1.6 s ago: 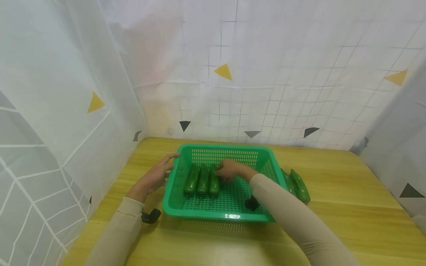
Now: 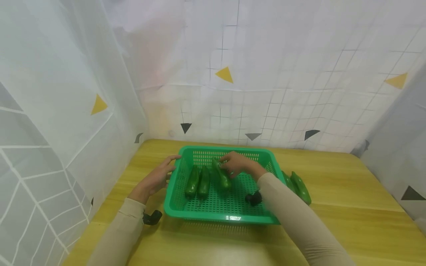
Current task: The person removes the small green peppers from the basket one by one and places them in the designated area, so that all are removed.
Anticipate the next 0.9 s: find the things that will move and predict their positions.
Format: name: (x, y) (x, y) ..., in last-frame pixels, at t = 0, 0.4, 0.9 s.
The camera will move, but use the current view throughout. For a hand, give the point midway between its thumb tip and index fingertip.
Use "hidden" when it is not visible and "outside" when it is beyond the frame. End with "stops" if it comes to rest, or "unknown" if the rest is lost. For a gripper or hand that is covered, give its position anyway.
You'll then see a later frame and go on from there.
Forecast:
small green pepper: (222, 176) (226, 169) (238, 165)
right hand: (224, 165) (231, 160) (242, 156)

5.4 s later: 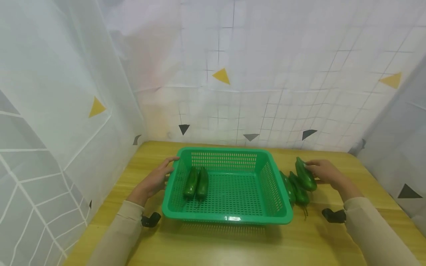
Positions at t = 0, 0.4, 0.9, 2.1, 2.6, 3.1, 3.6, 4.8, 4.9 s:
small green pepper: (306, 175) (309, 179) (311, 185) (309, 186) (309, 186) (309, 186) (309, 186) (309, 186) hidden
right hand: (310, 166) (314, 170) (315, 175) (315, 172) (307, 162) (297, 154) (291, 150) (270, 140) (268, 139)

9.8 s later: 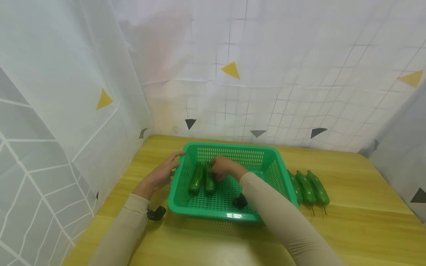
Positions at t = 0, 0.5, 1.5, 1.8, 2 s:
small green pepper: (210, 179) (212, 175) (223, 168) (227, 167) (230, 166)
right hand: (214, 168) (215, 163) (226, 156) (231, 155) (234, 155)

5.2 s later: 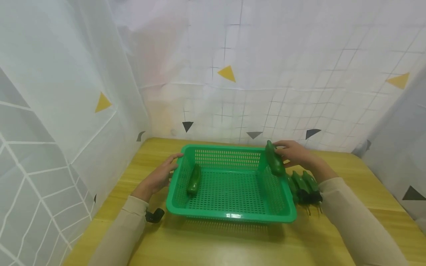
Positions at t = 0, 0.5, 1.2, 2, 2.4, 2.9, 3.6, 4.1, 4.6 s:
small green pepper: (275, 160) (283, 162) (297, 169) (313, 176) (319, 179) (325, 184) (329, 188) (326, 192) (326, 192)
right hand: (278, 149) (286, 151) (299, 157) (314, 165) (322, 169) (328, 172) (332, 177) stops

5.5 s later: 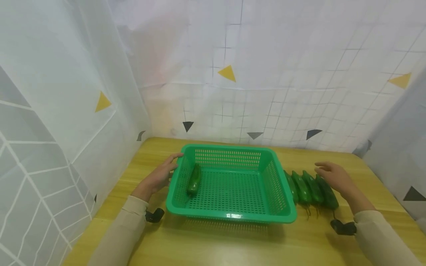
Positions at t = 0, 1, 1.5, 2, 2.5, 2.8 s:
right hand: (320, 166) (302, 155) (293, 149) (282, 144) (269, 142) (262, 142)

